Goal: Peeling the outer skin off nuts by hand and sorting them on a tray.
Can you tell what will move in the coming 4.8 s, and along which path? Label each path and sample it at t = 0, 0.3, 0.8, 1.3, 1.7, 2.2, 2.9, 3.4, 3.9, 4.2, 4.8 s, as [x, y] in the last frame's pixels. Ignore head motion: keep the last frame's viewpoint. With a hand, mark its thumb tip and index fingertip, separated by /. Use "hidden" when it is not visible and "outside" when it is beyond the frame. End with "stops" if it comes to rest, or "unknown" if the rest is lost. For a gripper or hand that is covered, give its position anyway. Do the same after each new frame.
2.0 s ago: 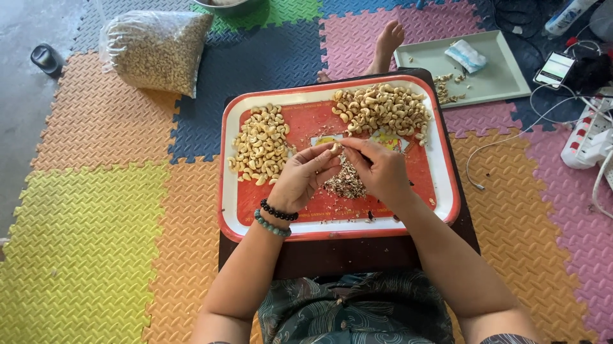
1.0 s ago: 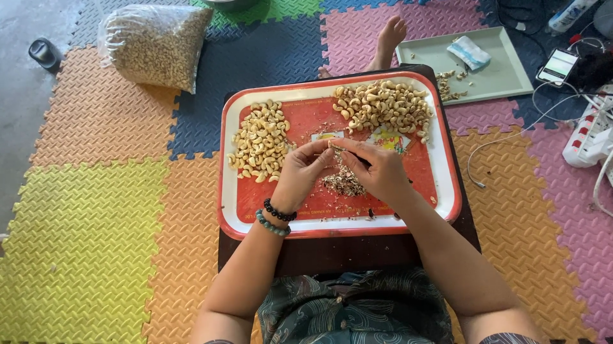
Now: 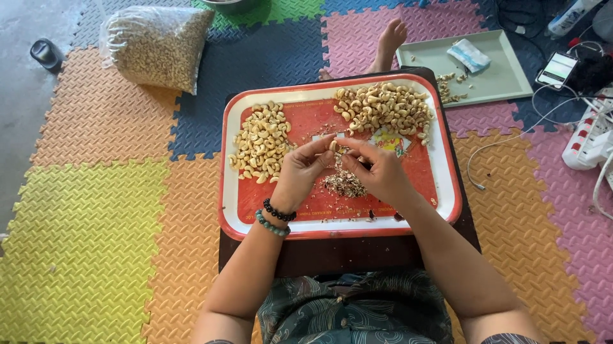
small black-handled peeling knife: [370, 165] [368, 165] [378, 162] [377, 164] [371, 161] [378, 159] [379, 157] [399, 145] [391, 143] [376, 156] [368, 162]
cashew nut: hidden hidden hidden hidden hidden hidden hidden hidden [344, 120] [333, 135] [330, 143]
left hand: [331, 153]/[331, 135] [332, 153]/[333, 138] [334, 154]/[335, 145] [338, 155]/[335, 146] [331, 146]/[333, 136] [330, 149]/[334, 142] [327, 148]/[323, 138] [336, 120]/[348, 115] [343, 122]/[344, 111] [326, 137]/[331, 127] [329, 152]/[327, 133]
right hand: [344, 157]/[338, 140] [343, 157]/[338, 138] [345, 151]/[337, 142] [345, 147]/[338, 141] [345, 151]/[341, 135] [344, 154]/[335, 141] [357, 140]/[349, 130] [380, 125]/[375, 112] [373, 126]/[366, 114] [349, 143]/[344, 132] [343, 154]/[335, 139]

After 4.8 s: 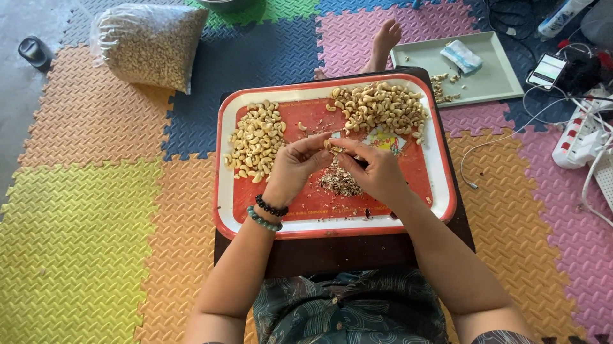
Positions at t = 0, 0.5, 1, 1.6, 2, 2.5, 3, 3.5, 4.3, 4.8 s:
left hand: [326, 153]/[325, 134] [328, 156]/[326, 139] [332, 156]/[329, 135] [329, 157]/[327, 139] [327, 158]/[326, 143] [328, 161]/[326, 141] [319, 149]/[324, 140] [318, 145]/[321, 146] stops

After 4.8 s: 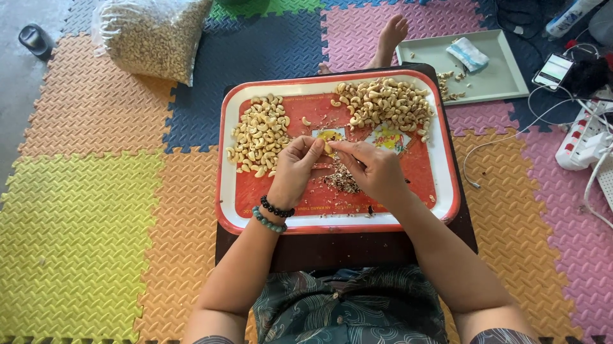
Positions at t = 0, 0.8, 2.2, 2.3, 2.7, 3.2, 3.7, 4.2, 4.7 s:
small black-handled peeling knife: [367, 164] [365, 166] [408, 146] [410, 147] [392, 155] [383, 154] [388, 153] [386, 159] [383, 161]
cashew nut: hidden hidden hidden hidden [355, 133] [351, 136] [348, 134] [351, 146] [351, 144]
left hand: [319, 139]/[323, 147] [318, 139]/[318, 150] [332, 115]/[340, 109] [334, 116]/[337, 109] [347, 130]/[352, 124] [347, 141]/[350, 130] [345, 141]/[347, 128] [349, 151]/[350, 139] [349, 150]/[349, 139]
right hand: [339, 150]/[331, 143] [338, 154]/[329, 147] [388, 127]/[383, 117] [390, 128]/[385, 117] [366, 145]/[364, 130] [358, 143]/[355, 126] [366, 141]/[362, 127] [365, 145]/[361, 131] [360, 151]/[355, 136]

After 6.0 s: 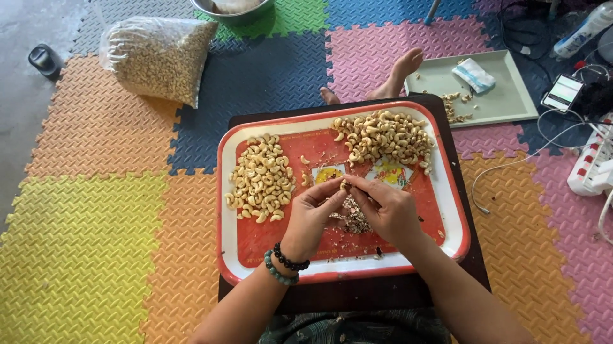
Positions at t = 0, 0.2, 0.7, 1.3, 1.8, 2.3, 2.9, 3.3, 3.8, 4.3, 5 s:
left hand: [345, 193]/[343, 180] [341, 192]/[340, 180] [341, 193]/[338, 179] [340, 193]/[335, 179] [339, 189]/[337, 176] [338, 190]/[337, 182] [338, 190]/[336, 178] [336, 189]/[337, 175] [335, 189]/[338, 179] [333, 187]/[334, 176] [331, 184]/[337, 178]

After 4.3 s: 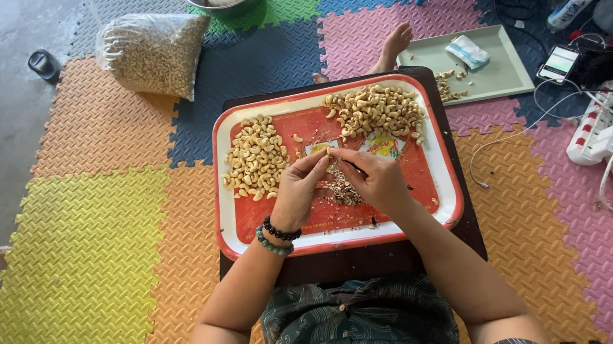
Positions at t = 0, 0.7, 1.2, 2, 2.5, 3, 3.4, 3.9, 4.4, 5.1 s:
small black-handled peeling knife: [369, 174] [376, 169] [381, 160] [391, 151] [377, 158] stops
left hand: [325, 158]/[326, 149] [323, 156]/[329, 152] [255, 145]/[272, 138] [344, 137]/[342, 129] [339, 143]/[336, 137] stops
right hand: [339, 161]/[333, 149] [348, 156]/[339, 147] [359, 144]/[352, 134] [371, 134]/[366, 123] [353, 151]/[347, 138] [350, 154]/[345, 145] [350, 158]/[343, 144] [349, 155]/[344, 144] stops

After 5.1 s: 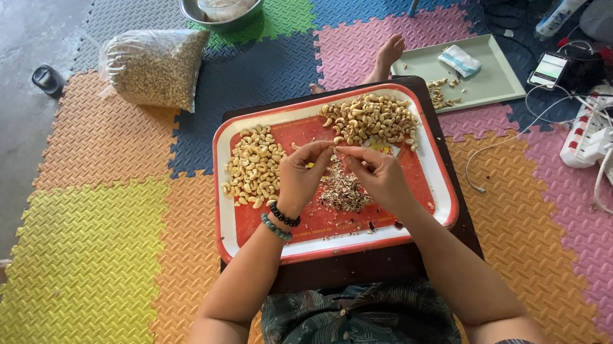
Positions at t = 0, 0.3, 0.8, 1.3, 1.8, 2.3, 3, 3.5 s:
small black-handled peeling knife: [368, 165] [368, 167] [370, 169] [375, 173] [372, 170] [375, 173] [384, 161] [386, 157]
left hand: [330, 151]/[330, 143] [328, 152]/[328, 143] [328, 150]/[328, 137] [337, 158]/[334, 153] [339, 158]/[336, 153] [340, 157]/[337, 154] [286, 142]/[275, 121] [336, 143]/[338, 140]
right hand: [347, 160]/[340, 148] [346, 163]/[341, 149] [345, 159]/[340, 143] [346, 159]/[338, 147] [347, 158]/[341, 148] [346, 155]/[340, 144] [362, 146]/[358, 132] [364, 146]/[362, 131]

